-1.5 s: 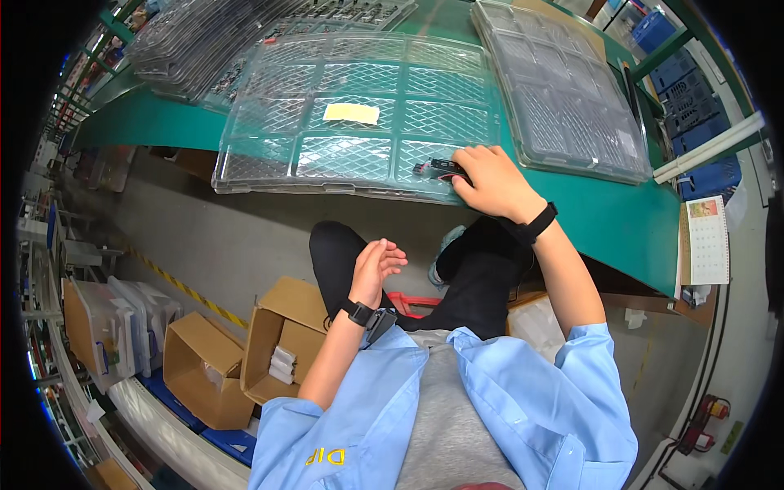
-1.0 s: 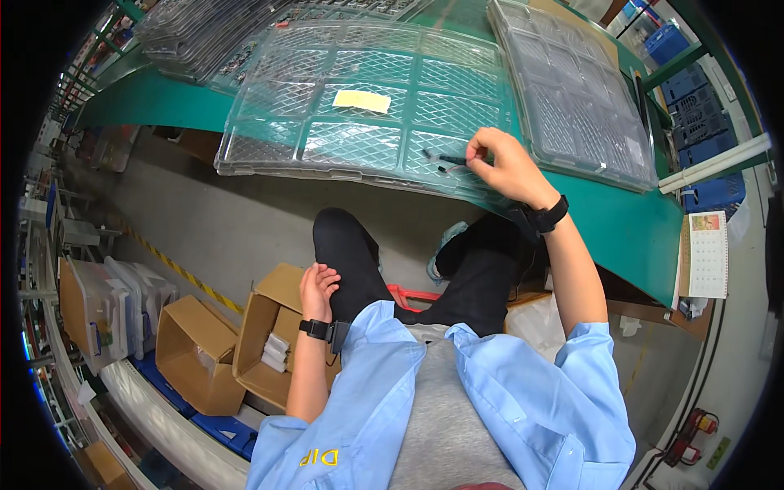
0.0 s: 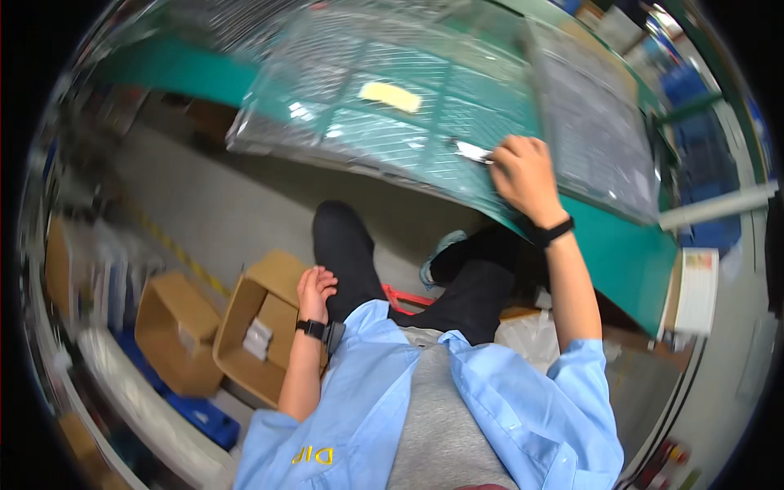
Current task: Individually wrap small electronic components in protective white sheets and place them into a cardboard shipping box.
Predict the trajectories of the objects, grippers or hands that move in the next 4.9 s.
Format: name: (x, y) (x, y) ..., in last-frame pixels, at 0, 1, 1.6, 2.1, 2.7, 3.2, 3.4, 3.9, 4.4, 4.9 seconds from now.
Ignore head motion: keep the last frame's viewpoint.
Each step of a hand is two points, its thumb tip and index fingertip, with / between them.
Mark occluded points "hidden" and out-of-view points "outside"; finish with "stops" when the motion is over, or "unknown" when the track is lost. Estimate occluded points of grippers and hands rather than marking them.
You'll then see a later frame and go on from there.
white foam wrapping roll: hidden (299, 284) (295, 301) (321, 326) (392, 335) (421, 325) (420, 329) (424, 317) (410, 308) (418, 307)
left hand: (315, 268)/(322, 269) (304, 307)/(302, 307) (289, 295)/(291, 300) (316, 322)/(318, 312) (403, 326)/(393, 318) (426, 307)/(421, 299) (421, 307)/(419, 301) (423, 293)/(428, 293) (397, 285)/(415, 284) (408, 293)/(409, 284)
right hand: (496, 167)/(496, 160) (477, 294)/(480, 293) (462, 286)/(466, 290) (343, 331)/(328, 318) (418, 346)/(415, 330) (434, 336)/(439, 329) (432, 340)/(435, 333) (439, 333)/(440, 328) (458, 318)/(457, 290) (456, 307)/(439, 300)

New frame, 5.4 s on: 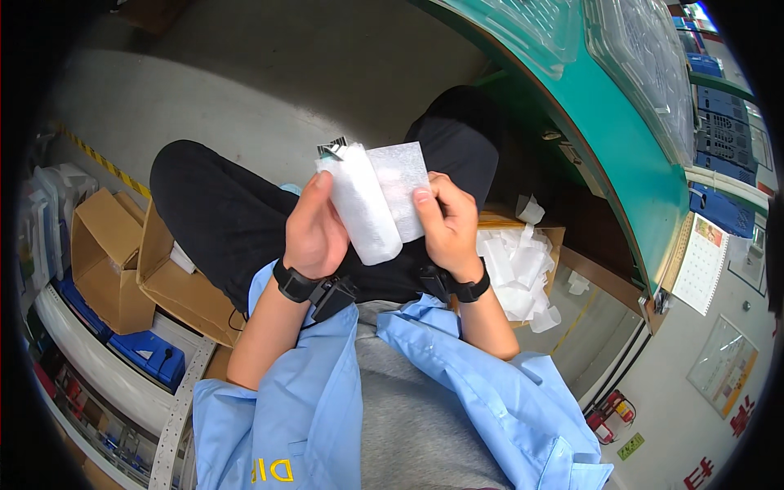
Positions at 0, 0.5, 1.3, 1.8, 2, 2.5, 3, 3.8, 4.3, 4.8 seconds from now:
white foam wrapping roll: (370, 202) (390, 193) (386, 187) (352, 217) (355, 217) (358, 217) (350, 192) (359, 183) (357, 180) (364, 180)
small narrow circuit board: hidden (348, 219) (519, 84) outside outside outside stops
small narrow circuit board: hidden hidden hidden hidden hidden hidden hidden (369, 180) (409, 159) outside
left hand: (335, 176)/(356, 157) (348, 184)/(355, 162) (348, 183)/(351, 161) (344, 184)/(353, 171) (344, 182)/(355, 172) (335, 176)/(359, 172) (365, 185)/(345, 156) (345, 199)/(358, 155) (327, 187)/(341, 159) (333, 185)/(331, 160)
right hand: (414, 196)/(420, 205) (463, 173)/(469, 172) (535, 104)/(526, 105) outside outside outside (345, 303)/(329, 291) (376, 222)/(379, 203) (447, 170)/(446, 164) outside

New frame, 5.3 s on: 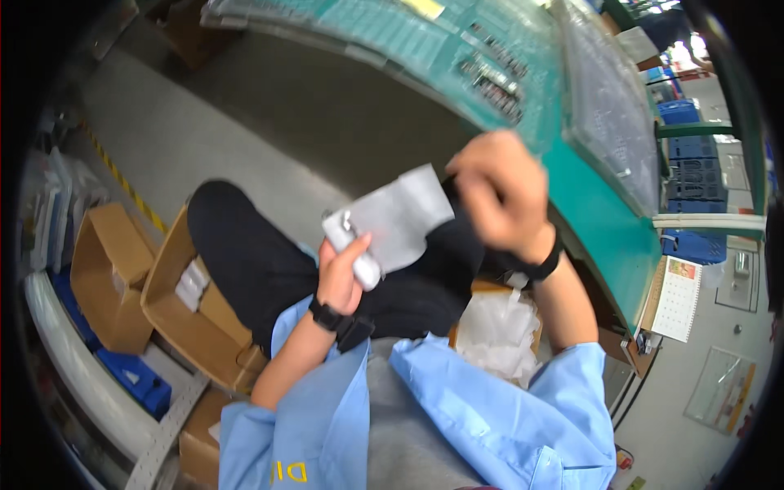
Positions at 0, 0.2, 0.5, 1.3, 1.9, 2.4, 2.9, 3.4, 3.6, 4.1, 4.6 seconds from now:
white foam wrapping roll: (386, 227) (368, 233) (372, 239) (372, 243) (370, 245) (378, 246) (379, 249) (368, 245) (367, 247) (370, 214) (375, 237)
small narrow circuit board: hidden (358, 245) (379, 249) (469, 211) (507, 43) (505, 40) (511, 45) stops
small narrow circuit board: hidden hidden hidden hidden hidden (362, 263) (364, 258) (383, 230) (395, 227) (400, 243) (387, 230)
left hand: (364, 240)/(362, 215) (362, 248)/(370, 219) (372, 256)/(380, 224) (364, 251)/(371, 225) (356, 247)/(363, 224) (361, 236)/(357, 224) (362, 245)/(368, 229) (354, 257)/(381, 219) (353, 252)/(379, 219) (362, 239)/(370, 212) (376, 246)/(383, 227)
right hand: (466, 167)/(465, 155) (382, 256)/(380, 242) (385, 266)/(387, 250) (497, 195)/(500, 195) (531, 43)/(530, 50) (520, 48)/(520, 49) (470, 130)/(469, 123) (386, 260)/(388, 254) (393, 250)/(390, 251) (379, 256)/(392, 250) (384, 239)/(391, 226)

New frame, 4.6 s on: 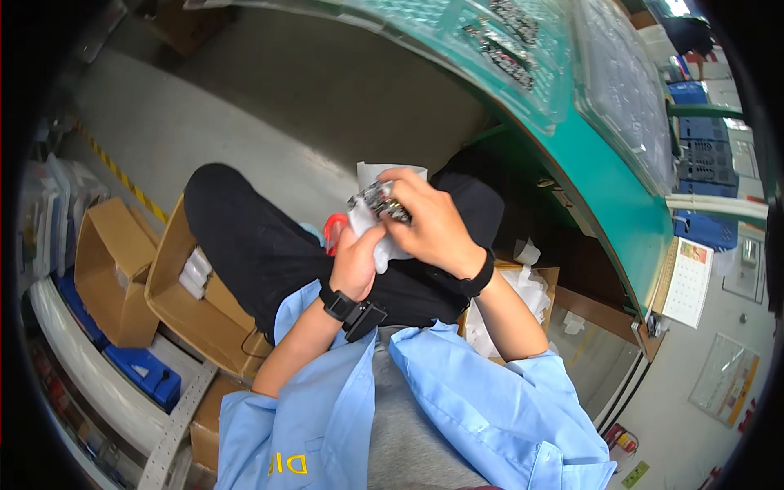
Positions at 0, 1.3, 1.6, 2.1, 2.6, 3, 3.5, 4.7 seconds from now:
white foam wrapping roll: (380, 214) (397, 206) (392, 199) (423, 207) (432, 208) (383, 210) (359, 184) (358, 226)
small narrow circuit board: (392, 206) hidden hidden (521, 2) stops
small narrow circuit board: (371, 196) hidden hidden outside outside outside stops
small narrow circuit board: hidden hidden hidden hidden hidden hidden (342, 221) (540, 112)
left hand: (381, 224)/(387, 203) (387, 228)/(391, 225) (392, 225)/(392, 221) (422, 242)/(422, 238) (430, 255)/(432, 244) (380, 209)/(382, 195) (342, 208)/(363, 192) (343, 220)/(358, 195)
right hand: (389, 216)/(396, 202) outside/(578, 2) outside/(544, 6) outside (540, 3)/outside (550, 5)/outside (374, 251)/(375, 232) (548, 106)/(542, 70)

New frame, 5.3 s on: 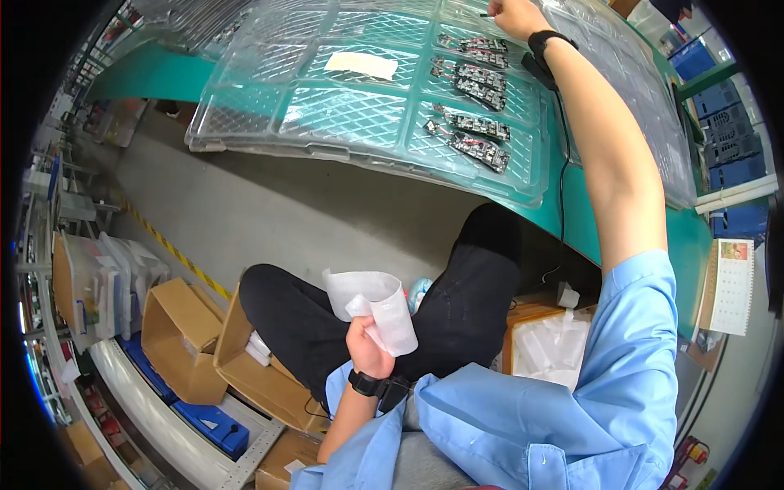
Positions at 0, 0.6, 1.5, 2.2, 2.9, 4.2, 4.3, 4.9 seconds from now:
white foam wrapping roll: (374, 309) (396, 305) (456, 333) (468, 350) (416, 375) (394, 331) (395, 324) (441, 296)
left hand: (368, 316)/(380, 291) (387, 309)/(400, 285) (416, 279)/(406, 272) (436, 296)/(436, 276) (418, 288)/(428, 268) (411, 294)/(439, 268) (407, 282)/(437, 264) (422, 282)/(422, 258)
right hand: (501, 14)/(496, 12) (496, 22)/(485, 20) (500, 366)/(494, 352) (504, 370)/(486, 339) (534, 360)/(468, 368) (446, 327)/(426, 310) (440, 329)/(422, 310) (455, 311)/(467, 292)

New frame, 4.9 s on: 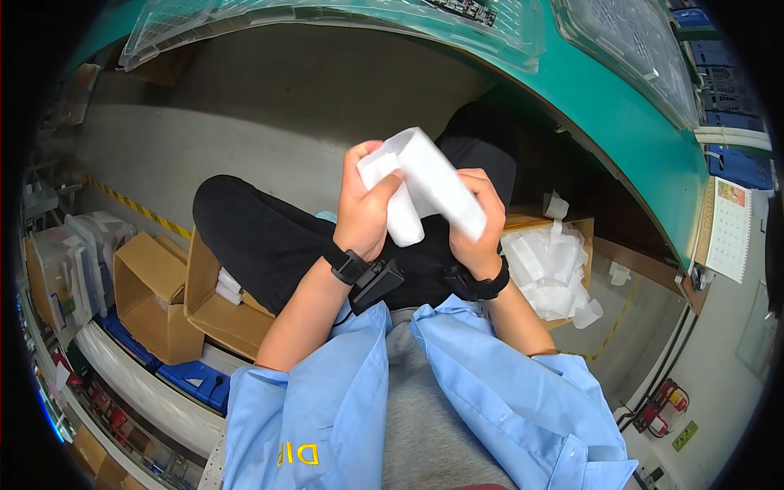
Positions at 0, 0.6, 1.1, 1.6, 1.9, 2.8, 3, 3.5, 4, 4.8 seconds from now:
white foam wrapping roll: (416, 184) (423, 185) (426, 196) (450, 213) (460, 214) (464, 215) (463, 215) (463, 215) (469, 211) (495, 188)
left hand: (392, 168)/(391, 143) (385, 167)/(400, 156) (383, 174)/(402, 167) (440, 204)/(446, 178) (450, 206)/(472, 190) (452, 209)/(479, 200) (453, 209)/(478, 201) (450, 208)/(477, 201) (458, 209)/(467, 183) (484, 198)/(481, 175)
right hand: (435, 202)/(450, 176) (487, 171)/(471, 181) (478, 208)/(469, 207) (486, 225)/(487, 206) (489, 221)/(488, 203) (497, 222)/(497, 217) (500, 218)/(501, 214) (501, 207)/(501, 202) (503, 212)/(508, 193) (538, 219)/(572, 198)

